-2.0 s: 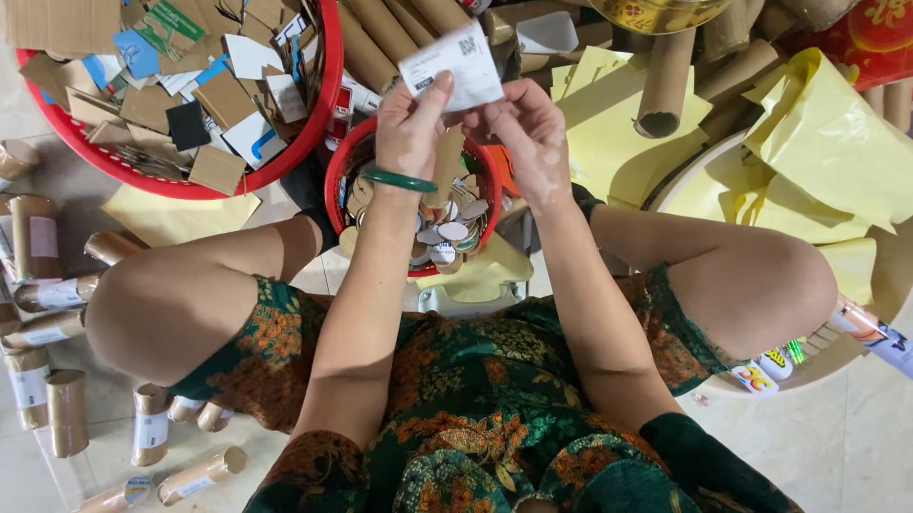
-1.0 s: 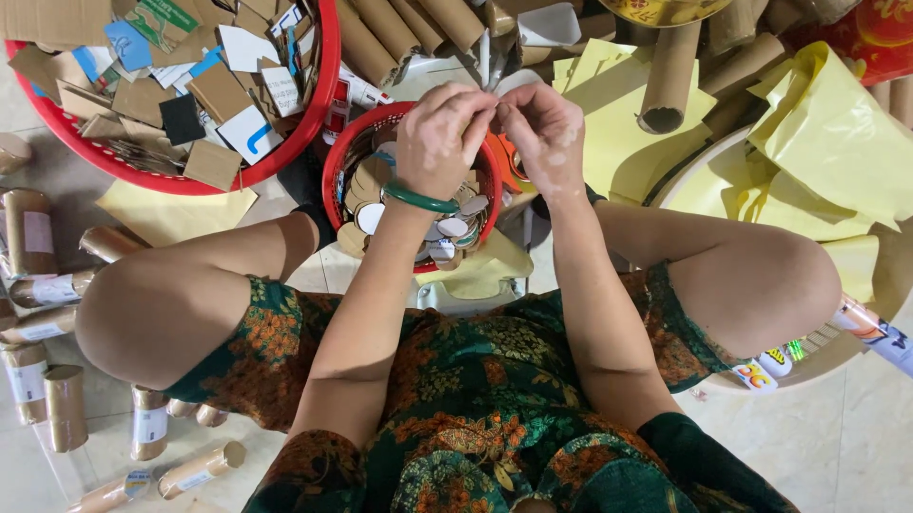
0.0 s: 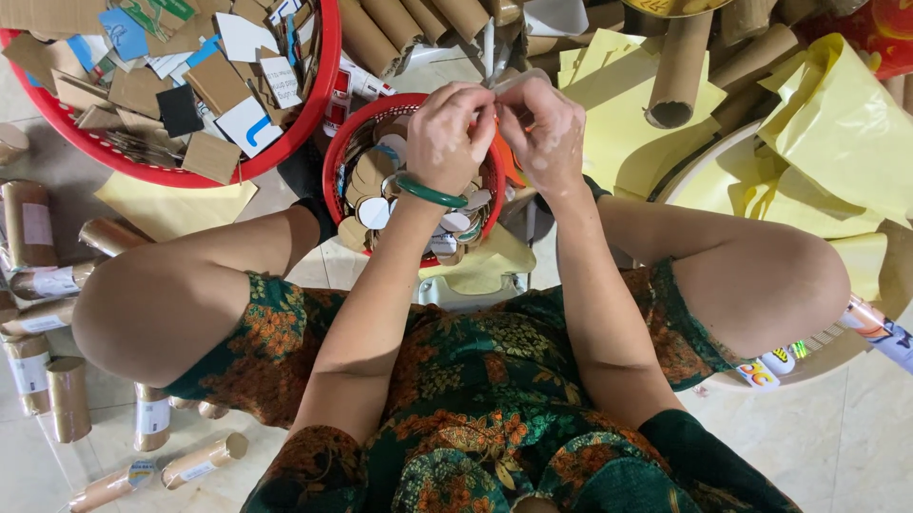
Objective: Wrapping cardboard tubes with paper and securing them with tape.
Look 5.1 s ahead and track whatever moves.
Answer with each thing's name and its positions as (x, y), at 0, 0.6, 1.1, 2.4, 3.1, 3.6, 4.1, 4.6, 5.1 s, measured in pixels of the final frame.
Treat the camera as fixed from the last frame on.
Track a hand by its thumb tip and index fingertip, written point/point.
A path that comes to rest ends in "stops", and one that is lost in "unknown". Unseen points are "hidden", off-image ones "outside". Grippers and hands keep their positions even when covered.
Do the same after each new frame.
white shipping label with QR code: (489, 60) (482, 95) (543, 65) (496, 128) (495, 134) (506, 111) (400, 44) hidden hidden
white label backing paper: hidden (515, 70) (399, 54) hidden hidden hidden hidden hidden hidden
tape-sealed cardboard tube: (452, 150) (452, 150) (452, 150) (477, 123) (506, 126) (502, 91) (371, 30) hidden hidden
left hand: (490, 108)/(488, 98) (459, 91)/(463, 89) (408, 80)/(411, 77) (463, 121)/(484, 108) (502, 132)/(503, 121) (514, 160)/(498, 130) (434, 88)/(432, 73) (401, 83)/(346, 55) (337, 125)/(324, 105)
right hand: (502, 106)/(509, 103) (528, 102)/(529, 103) (561, 87)/(555, 92) (511, 120)/(525, 99) (508, 104)/(530, 57) (567, 29)/(544, 27) (438, 49)/(436, 42) (450, 24)/(434, 27) (364, 75)/(353, 62)

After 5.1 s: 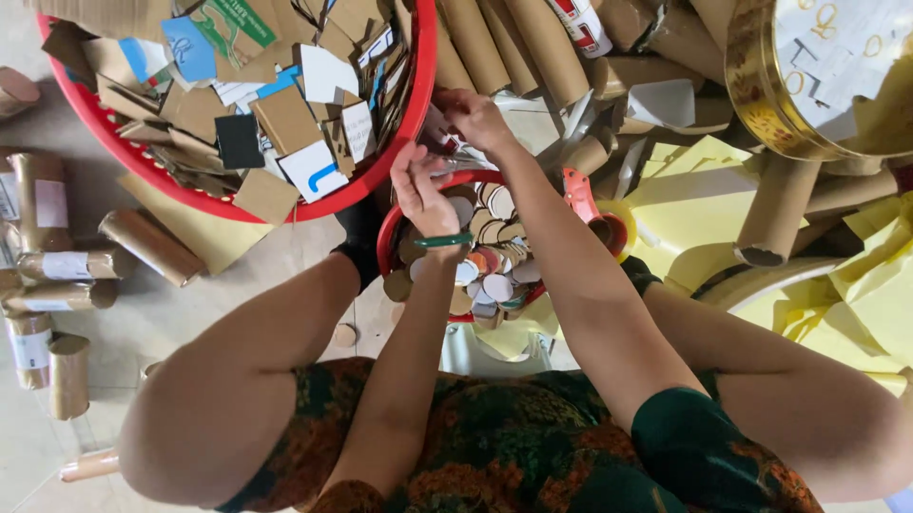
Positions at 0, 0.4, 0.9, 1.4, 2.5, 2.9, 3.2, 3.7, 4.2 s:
rolled red and white sticker sheet: (439, 131) (445, 141) (481, 115) (580, 197) (594, 220) (597, 237) (592, 230) (608, 234) (562, 193)
white shipping label with barcode: hidden hidden hidden (576, 158) (584, 187) (581, 207) (580, 210) (607, 210) (851, 149)
left hand: (419, 167)/(410, 144) (434, 168)/(437, 152) (456, 164)/(444, 148) (561, 183)/(545, 152) (572, 203)/(576, 180) (589, 223)/(592, 210) (584, 218)/(578, 203) (581, 245)/(580, 194) (547, 206)/(558, 176)
right hand: (449, 112)/(439, 95) (445, 127)/(446, 119) (525, 114)/(528, 111) (588, 184)/(598, 162) (599, 199)/(610, 150) (600, 218)/(603, 183) (593, 211)/(598, 203) (635, 209)/(636, 200) (838, 159)/(855, 146)

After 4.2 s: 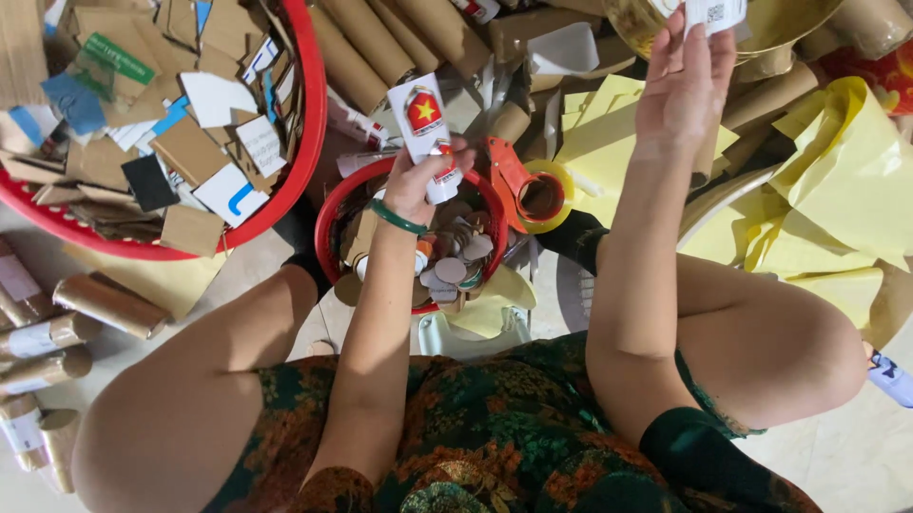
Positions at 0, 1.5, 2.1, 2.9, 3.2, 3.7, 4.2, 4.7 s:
rolled red and white sticker sheet: (425, 137) (368, 131) (385, 139) (422, 145) (430, 151) (466, 149) (484, 152) (492, 156)
open brown cardboard tube: (382, 43) (382, 43) (365, 22) (482, 194) (502, 190) stops
left hand: (447, 160)/(451, 128) (371, 145)/(340, 133) (381, 146)/(357, 129) (424, 139)/(413, 115) (429, 145)/(427, 125) (458, 139)/(462, 119) (483, 145)/(491, 131) (491, 149)/(500, 134)
right hand: (702, 28)/(719, 10) (409, 64)/(396, 18) (414, 41)/(383, 2) (479, 130)/(481, 133) (488, 107)/(493, 105) (512, 125)/(505, 113) (574, 89)/(598, 52) (589, 96)/(583, 92)

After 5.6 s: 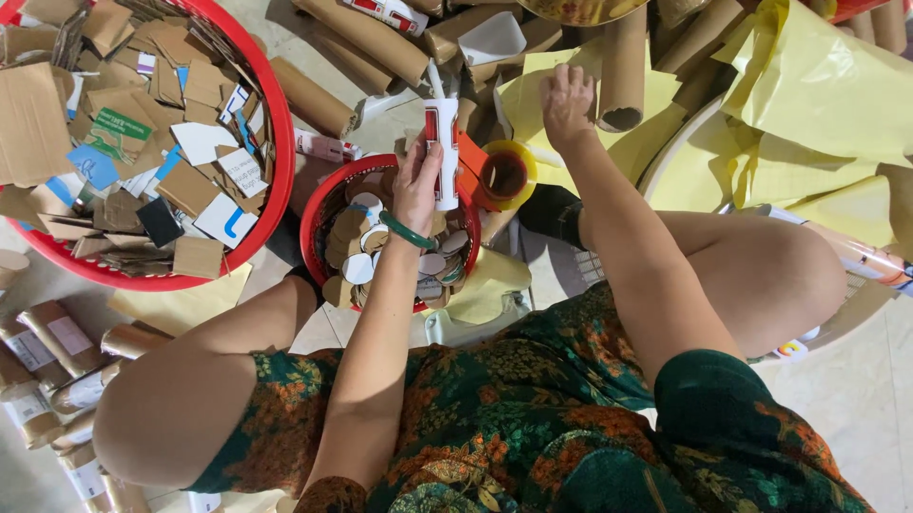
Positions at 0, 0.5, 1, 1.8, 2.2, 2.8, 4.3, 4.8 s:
rolled red and white sticker sheet: (442, 152) (448, 153) (451, 153) (439, 147) (429, 137) (430, 123) hidden hidden
yellow wrapping paper sheet: (588, 121) (594, 119) (557, 103) (528, 89) (546, 42) (436, 101) (464, 105) (442, 100)
left hand: (435, 145)/(439, 124) (441, 145)/(444, 126) (444, 145)/(452, 131) (432, 140)/(441, 124) (421, 135)/(428, 110) (432, 130)/(416, 93) (466, 165)/(428, 124) (466, 163)/(449, 130)
right hand: (554, 100)/(551, 72) (545, 101)/(552, 91) (556, 66)/(561, 61) (556, 31)/(566, 25) (622, 4)/(637, 15) (504, 103)/(464, 83) (482, 140)/(488, 104) (491, 139)/(482, 106)

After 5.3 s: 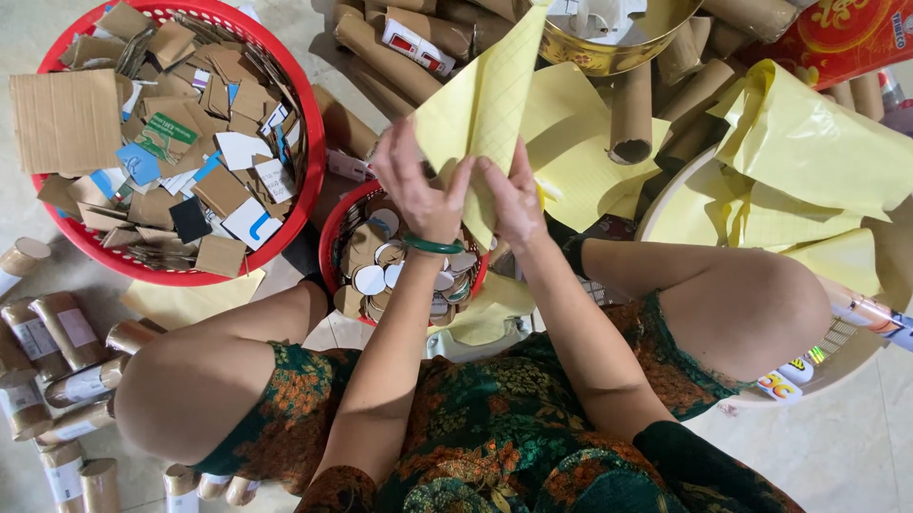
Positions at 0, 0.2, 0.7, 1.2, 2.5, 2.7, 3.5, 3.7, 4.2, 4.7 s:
open brown cardboard tube: (418, 211) (418, 211) (418, 211) (418, 211) (418, 211) (418, 211) (408, 195) (416, 147) (415, 137) (416, 133)
yellow wrapping paper sheet: (482, 114) (465, 130) (396, 137) (400, 173) (330, 159) (332, 158) (311, 132) (372, 97) (414, 124) (419, 126)
left hand: (456, 153)/(410, 119) (406, 148)/(435, 123) (437, 153)/(444, 139) (386, 135)/(395, 148) (328, 134)/(343, 145) (342, 132)/(350, 138) (342, 118)/(331, 114) (402, 99)/(398, 77) (420, 137)/(411, 107) (407, 137)/(404, 118)
right hand: (481, 162)/(493, 123) (469, 172)/(480, 131) (443, 191)/(437, 141) (459, 185)/(443, 175) (416, 166)/(422, 166) (415, 171)/(424, 168) (397, 200)/(390, 143) (403, 157)/(399, 100) (414, 145)/(416, 88) (426, 126)/(429, 117)

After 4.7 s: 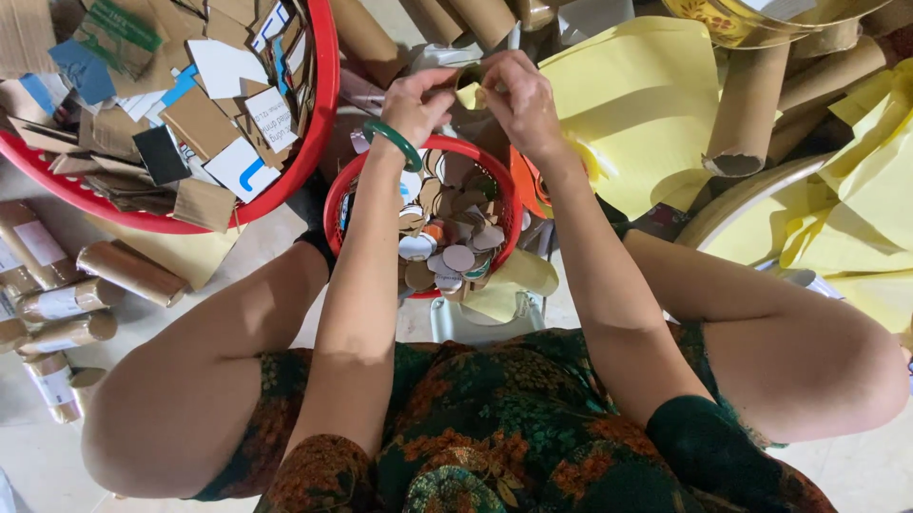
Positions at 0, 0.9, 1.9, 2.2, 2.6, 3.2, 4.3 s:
orange tape dispenser: (545, 177) (545, 177) (547, 188) (553, 181) (555, 177) (564, 165) (564, 157)
round white cardboard disc: hidden hidden hidden hidden (454, 117) (465, 82) (461, 83)
left hand: (451, 98)/(450, 72) (457, 97)/(445, 69) (450, 191)/(448, 158) (448, 174)/(441, 166) (436, 114)/(432, 111) (447, 79)/(442, 75) (469, 108)/(449, 50)
right hand: (482, 97)/(488, 86) (478, 85)/(490, 77) (520, 211)/(540, 156) (532, 210)/(554, 147) (561, 190)/(571, 139) (574, 181)/(580, 132) (587, 175)/(584, 123)

